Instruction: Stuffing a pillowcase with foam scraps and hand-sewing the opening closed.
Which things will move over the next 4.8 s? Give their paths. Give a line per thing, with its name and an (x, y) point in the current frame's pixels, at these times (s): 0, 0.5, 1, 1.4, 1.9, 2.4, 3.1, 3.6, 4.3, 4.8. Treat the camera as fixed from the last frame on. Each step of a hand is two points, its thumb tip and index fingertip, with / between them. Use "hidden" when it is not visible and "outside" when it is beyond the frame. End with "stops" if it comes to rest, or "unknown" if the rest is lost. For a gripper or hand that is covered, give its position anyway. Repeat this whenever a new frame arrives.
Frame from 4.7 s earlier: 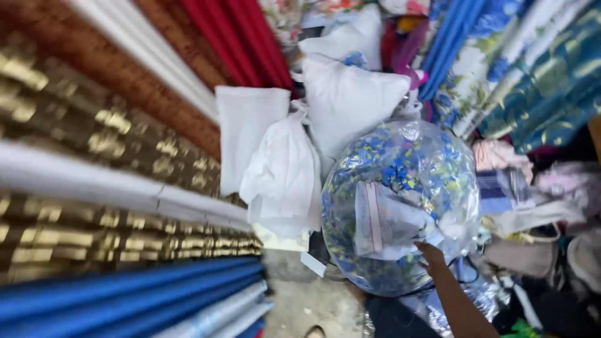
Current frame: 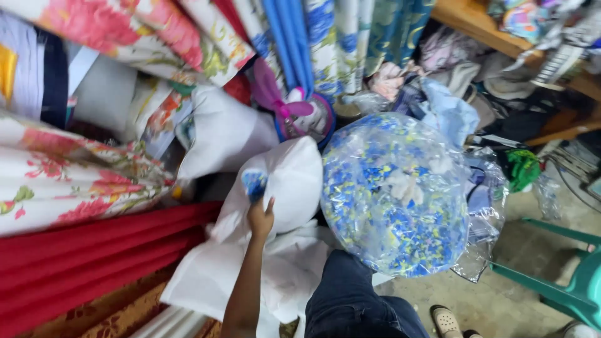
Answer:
white pillowcase stuffed with foam scraps: (277, 186) (315, 326) outside outside outside outside outside outside outside outside
left hand: (273, 197)/(265, 197) outside outside outside outside outside outside outside outside outside

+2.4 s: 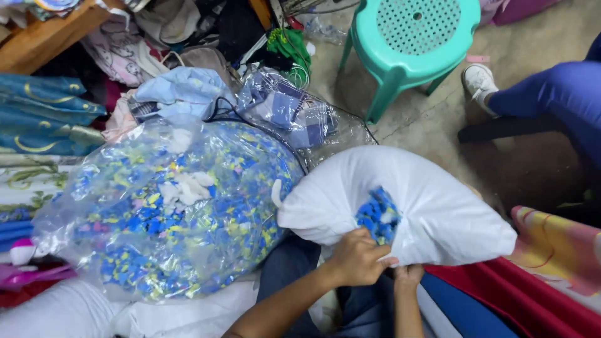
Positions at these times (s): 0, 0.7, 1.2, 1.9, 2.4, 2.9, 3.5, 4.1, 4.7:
white pillowcase stuffed with foam scraps: (394, 207) (381, 200) (393, 278) (372, 297) (361, 305) outside (379, 306) (378, 312) (376, 313)
left hand: (397, 262)/(382, 261) (385, 239)/(367, 236) (398, 302)/(381, 295) (364, 316)/(360, 312) (357, 314)/(353, 314) outside (386, 333)/(377, 326) outside/(375, 325) (376, 332)/(384, 328)
right hand: (421, 230)/(420, 218) (432, 196)/(433, 193) (469, 298)/(471, 299) (417, 300)/(417, 301) outside outside (406, 330)/(406, 335) (395, 325)/(394, 325) (409, 328)/(409, 332)

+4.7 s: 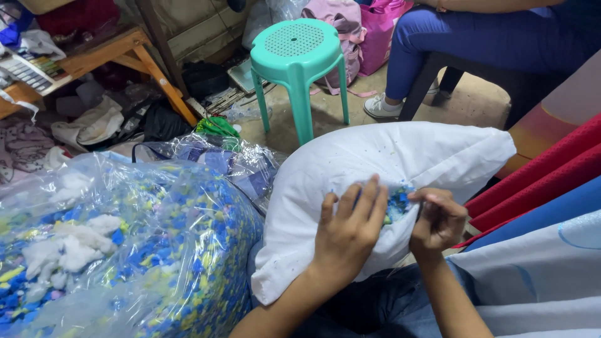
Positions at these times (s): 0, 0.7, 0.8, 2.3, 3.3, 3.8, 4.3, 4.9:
white pillowcase stuffed with foam scraps: (366, 192) (382, 206) (380, 206) (335, 181) (368, 219) (352, 201) (354, 205) (370, 227)
left hand: (378, 202)/(384, 189) (344, 228)/(356, 196) (342, 231)/(353, 199) (314, 220)/(318, 220) (353, 235)/(334, 192) (325, 192)/(336, 195) (354, 211)/(356, 221) (384, 234)/(380, 236)
right hand: (431, 200)/(432, 200) (431, 249)/(432, 247) (432, 244)/(433, 242) (470, 146)/(464, 146) (382, 189)/(381, 191) (378, 192)/(371, 197) (397, 239)/(383, 231) (430, 271)/(428, 262)

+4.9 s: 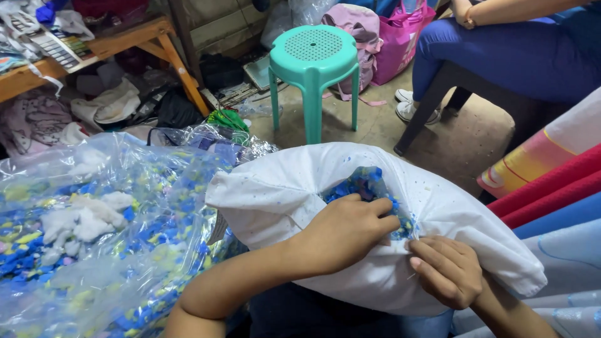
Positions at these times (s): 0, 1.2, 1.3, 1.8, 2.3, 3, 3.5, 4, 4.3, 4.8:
white pillowcase stuffed with foam scraps: (371, 225) (368, 227) (366, 225) (362, 224) (363, 222) (357, 233) (354, 232) (355, 226) (358, 228) (364, 206)
sewing needle with thread: (413, 275) (439, 316) (440, 313) (425, 304) (430, 310) (438, 318) (424, 304) hidden hidden hidden
left hand: (383, 233)/(379, 234) (415, 262)/(411, 244) (415, 264)/(414, 248) (392, 241)/(394, 238) (392, 224)/(402, 225) (369, 246)/(368, 255) (373, 248)/(366, 243) (363, 237)/(363, 247) (383, 223)/(385, 233) (399, 248)/(408, 229)
right hand: (420, 270)/(419, 261) (440, 298)/(441, 294) (438, 298)/(439, 293) (421, 293)/(429, 289) (430, 277)/(428, 267) (420, 299)/(435, 299) (415, 287)/(426, 289) (412, 257)/(410, 249) (420, 269)/(419, 258) (412, 251)/(406, 241)

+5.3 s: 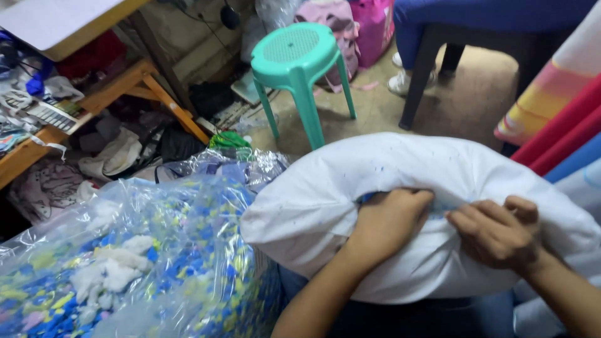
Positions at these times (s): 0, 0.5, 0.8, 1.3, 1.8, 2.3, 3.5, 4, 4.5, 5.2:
white pillowcase stuffed with foam scraps: (413, 214) (417, 217) (420, 219) (435, 216) (422, 233) (420, 224) (405, 219) (393, 223) (405, 237) (404, 223)
left hand: (429, 211)/(423, 210) (442, 211)/(430, 210) (461, 225)/(432, 216) (495, 227)/(473, 219) (454, 236)/(454, 233) (479, 235)/(475, 218) (447, 235)/(458, 219) (450, 237)/(465, 215) (438, 242)/(461, 176) (439, 224)/(453, 212)
right hand: (460, 225)/(450, 215) (484, 231)/(477, 225) (483, 233)/(477, 233) (541, 228)/(532, 226) (543, 252)/(536, 253) (506, 221)/(499, 218) (500, 217)/(488, 217) (487, 204)/(536, 233) (474, 229)/(483, 207) (466, 211)/(482, 211)

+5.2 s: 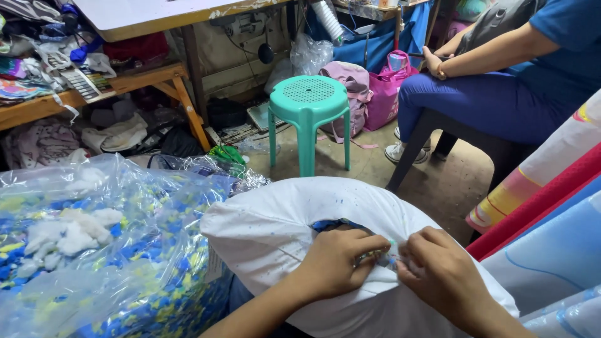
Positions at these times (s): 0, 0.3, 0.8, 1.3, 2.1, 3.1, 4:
white pillowcase stuffed with foam scraps: (347, 253) (348, 252) (350, 245) (351, 240) (342, 245) (336, 245) (334, 213)
left hand: (374, 260)/(387, 252) (384, 271)/(368, 260) (370, 235)/(372, 242) (377, 252)/(358, 244) (384, 253)/(381, 248) (373, 236)/(374, 238) (340, 175)/(335, 173)
right hand: (403, 259)/(413, 261) (401, 261)/(415, 258) (406, 249)/(444, 254) (400, 245)/(412, 238) (400, 245)/(443, 267) (401, 245)/(438, 256) (331, 254)/(325, 226)

